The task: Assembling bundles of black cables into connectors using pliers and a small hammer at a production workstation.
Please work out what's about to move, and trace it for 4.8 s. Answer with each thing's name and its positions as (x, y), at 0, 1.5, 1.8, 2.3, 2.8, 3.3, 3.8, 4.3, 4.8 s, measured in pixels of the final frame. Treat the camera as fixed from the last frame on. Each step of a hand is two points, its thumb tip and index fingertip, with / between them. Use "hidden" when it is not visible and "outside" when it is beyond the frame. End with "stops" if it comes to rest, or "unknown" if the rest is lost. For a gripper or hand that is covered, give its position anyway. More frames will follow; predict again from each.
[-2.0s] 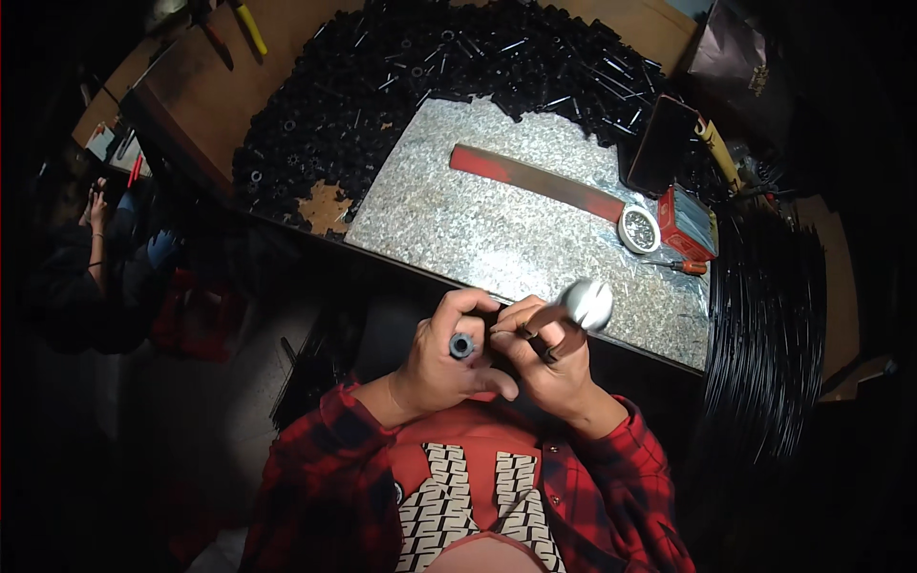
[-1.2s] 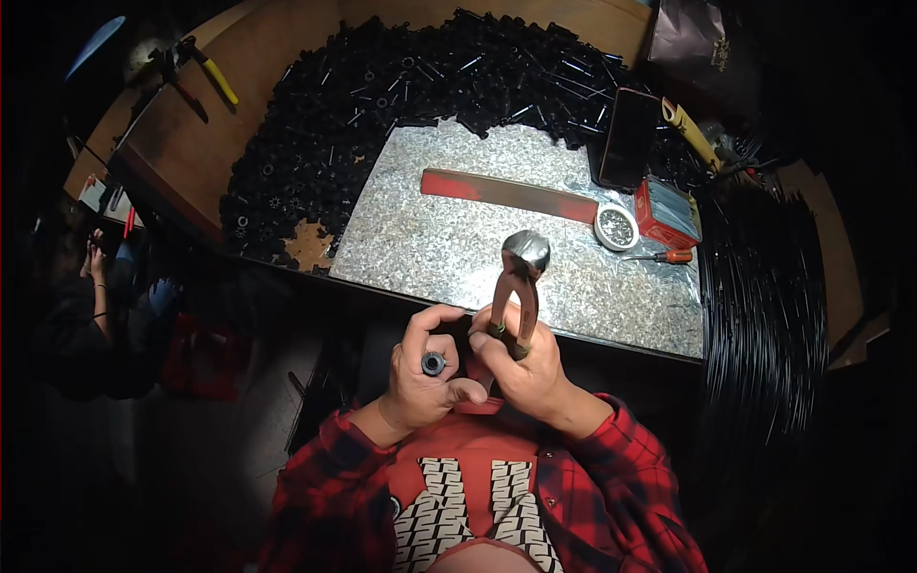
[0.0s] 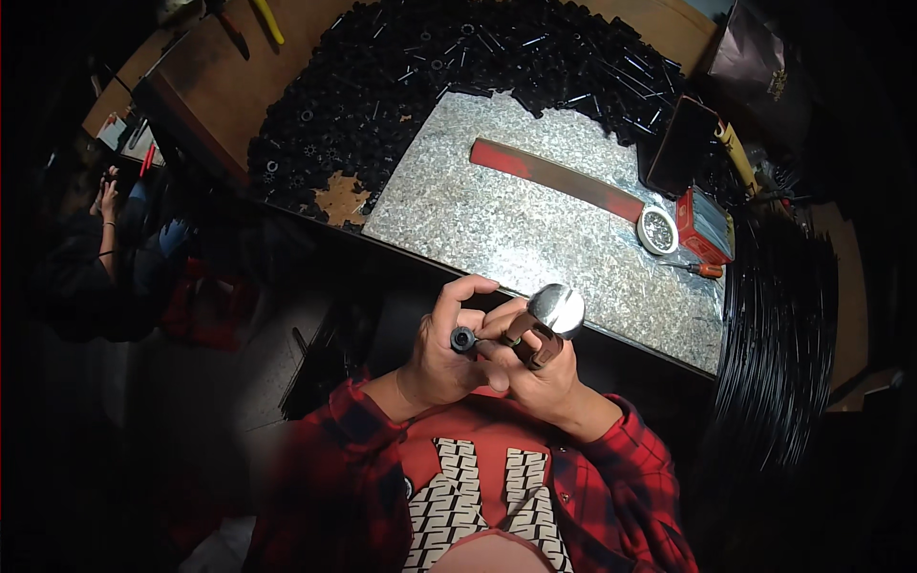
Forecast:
green-handled pliers: (545, 327) (524, 342) (517, 341) (520, 356) (542, 345) (480, 340) (450, 330) (471, 298) (536, 264)
black rib bundle with round connector: (463, 341) (445, 316) (443, 312) (448, 326) (194, 326) (182, 348) (316, 371) (270, 341) hidden
left hand: (499, 391)/(489, 285) (503, 360)/(479, 276) (497, 359)/(474, 269) (501, 360)/(488, 284) (86, 312)/(102, 263) (179, 319)/(173, 311) (328, 356)/(335, 354) (282, 331)/(283, 327) (341, 324)/(331, 301)
right hand: (488, 349)/(480, 324) (575, 351)/(551, 305) (562, 369)/(541, 307) (564, 380)/(539, 328) (598, 385)/(571, 315) (561, 373)/(531, 310) (537, 366)/(508, 306) (537, 344)/(524, 290) (569, 333)/(590, 276)

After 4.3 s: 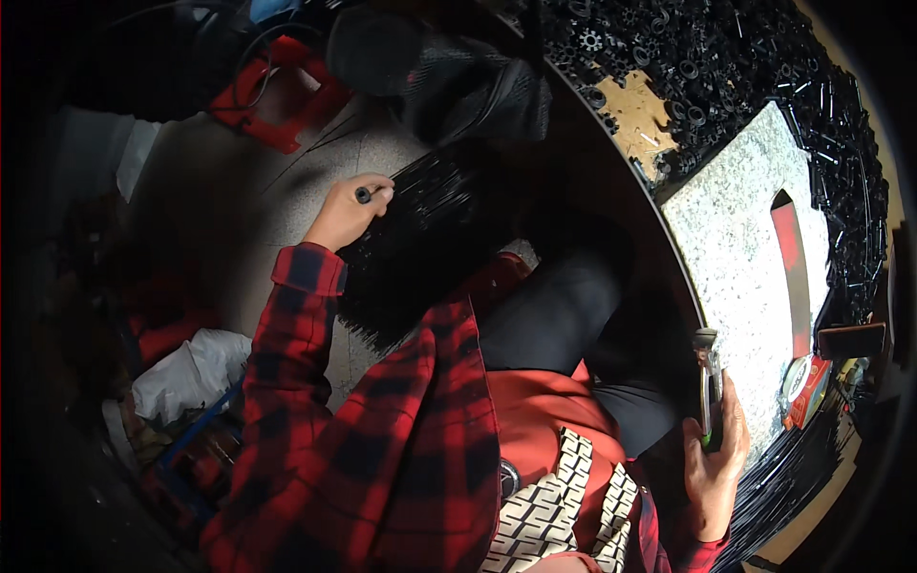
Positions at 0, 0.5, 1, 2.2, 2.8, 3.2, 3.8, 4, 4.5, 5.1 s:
green-handled pliers: (709, 387) (724, 364) (751, 424) stops
bunch of thin black ribs: hidden hidden hidden (786, 488) (804, 528) hidden hidden (872, 422) (868, 418) (875, 412)
left hand: (391, 191)/(392, 184) (441, 189)/(441, 157) (470, 231)/(489, 200) (739, 358)/(762, 352) (736, 389)/(748, 380) (756, 400)/(788, 386) unknown
right hand: (695, 431)/(721, 378) (702, 414)/(747, 384) (742, 468)/(748, 481) (775, 491)/(764, 497) (792, 532)/(789, 538) unknown

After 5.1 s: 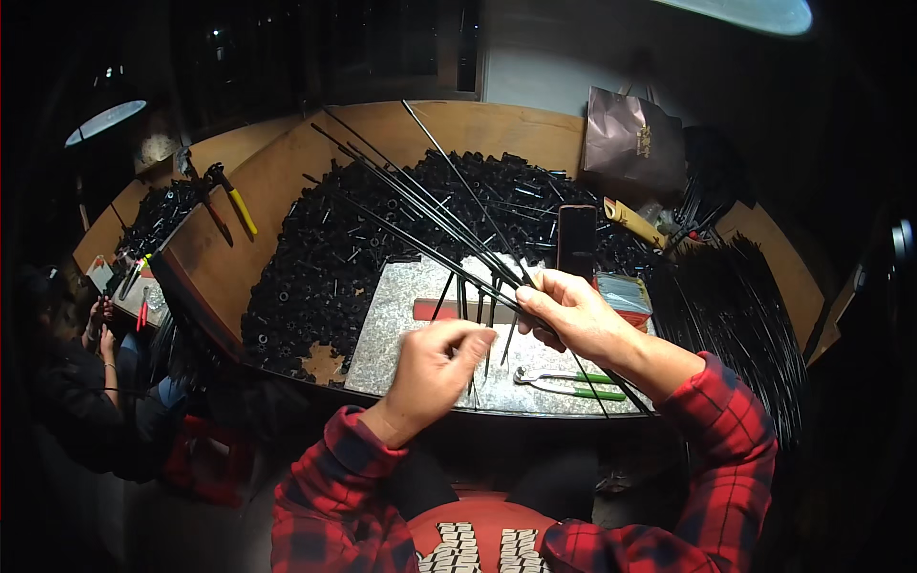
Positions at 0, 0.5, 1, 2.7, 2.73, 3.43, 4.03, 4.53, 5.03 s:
bunch of thin black ribs: (487, 272) (495, 250) (528, 214) (465, 281) (463, 282) (474, 358) (480, 347) stops
left hand: (486, 329)/(484, 332) (441, 282)/(468, 289) (407, 274)/(434, 285) (469, 245)/(476, 232) (471, 243)/(479, 228) (490, 434)/(499, 382) (487, 433)/(492, 370) (494, 423)/(492, 366) (481, 416)/(502, 376)
right hand: (516, 292)/(526, 309) (520, 280)/(526, 293) (543, 241)/(547, 261) (509, 430)/(501, 430) (503, 432)/(496, 431) (490, 446)/(496, 438) (590, 329)/(590, 329) (636, 301)/(635, 302) (640, 300)/(638, 301)

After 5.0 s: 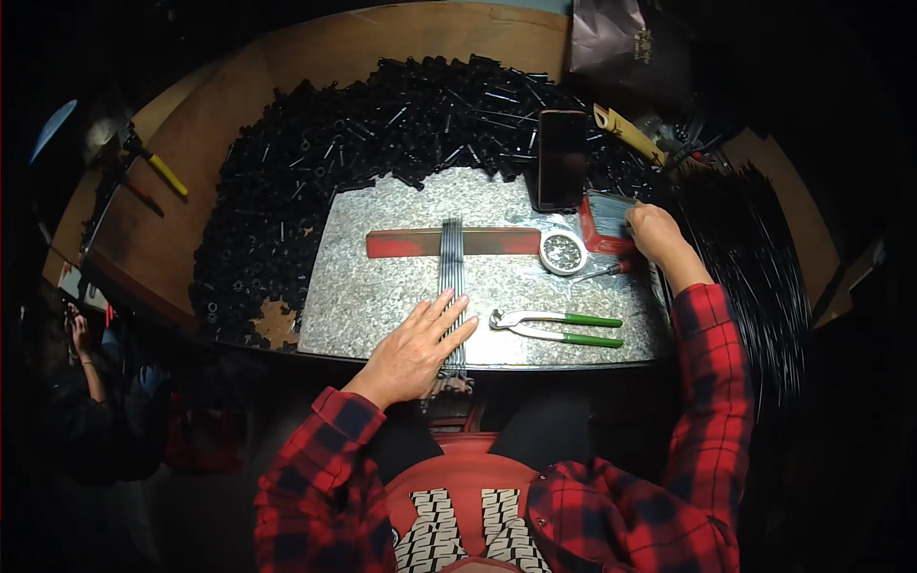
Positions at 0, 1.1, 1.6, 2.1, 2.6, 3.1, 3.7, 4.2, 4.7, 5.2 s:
right hand: (637, 224)/(635, 225) (499, 228)/(482, 218) (493, 228)/(474, 217) (502, 225)/(500, 224) (490, 224)/(491, 224) (473, 224)/(472, 223) (631, 224)/(633, 221) (567, 211)/(551, 201) (501, 223)/(488, 217) (499, 223)/(488, 218)

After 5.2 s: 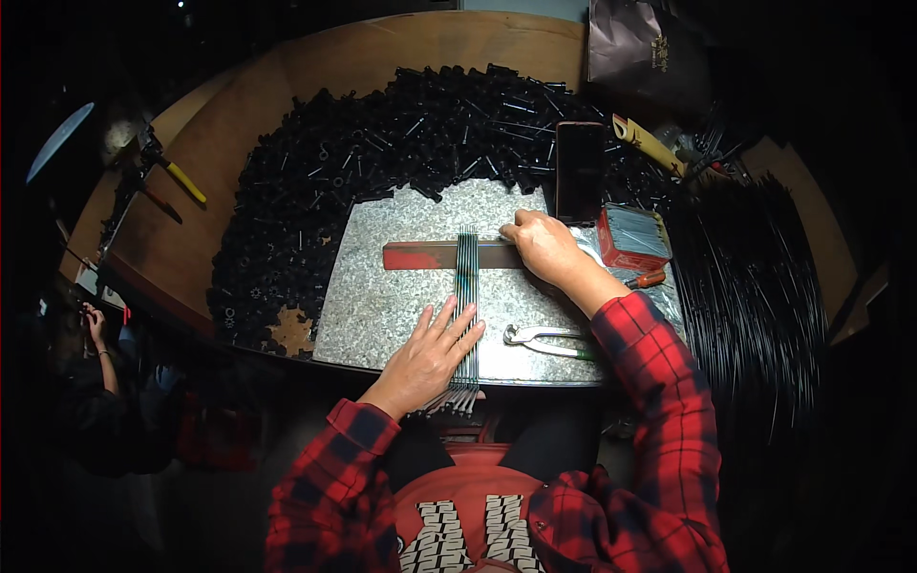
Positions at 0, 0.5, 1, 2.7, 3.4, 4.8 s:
bunch of thin black ribs: (467, 301) (466, 300) (466, 298) (467, 300) (446, 333) (453, 365)
left hand: (454, 355)/(481, 323) (454, 356)/(480, 323) (477, 378)/(479, 323) (452, 355)/(481, 323) (484, 439)/(507, 341) (483, 384)/(511, 346)
right hand: (519, 237)/(509, 231) (520, 238)/(509, 231) (517, 238)/(508, 232) (656, 229)/(652, 230) (623, 251)/(617, 238) (579, 379)/(553, 369)

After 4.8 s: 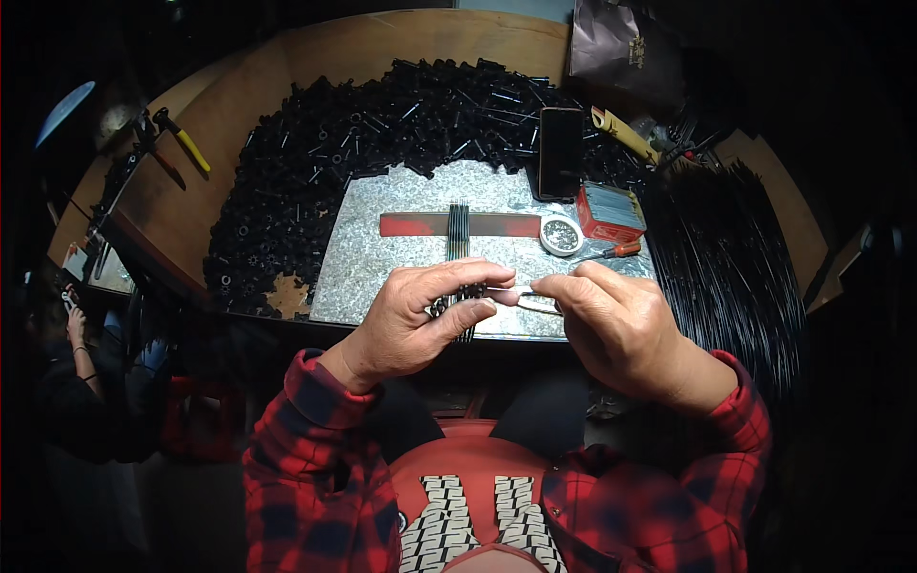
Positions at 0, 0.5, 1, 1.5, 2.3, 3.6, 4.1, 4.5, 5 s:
bunch of thin black ribs: (458, 286) (461, 289) (462, 291) (462, 297) (461, 307) (427, 261) (455, 326) (582, 268) (496, 327)
thin silver wire: (510, 291) (507, 292) (508, 295) (504, 300) (446, 315) hidden hidden hidden hidden
left hand: (486, 303)/(509, 270) (486, 309)/(507, 285) (491, 316)/(506, 288) (490, 329)/(502, 298) (494, 358)/(507, 312) (452, 239)/(454, 252) (396, 303)/(422, 303) (456, 349)/(468, 339) (513, 297)/(525, 255)
right hand: (570, 300)/(548, 283) (568, 300)/(543, 283) (572, 297)/(553, 276) (562, 299)/(538, 282) (511, 327)/(492, 293) (642, 84)/(624, 49) (519, 309)/(479, 312) (532, 283)/(534, 304) (460, 376)/(452, 358)

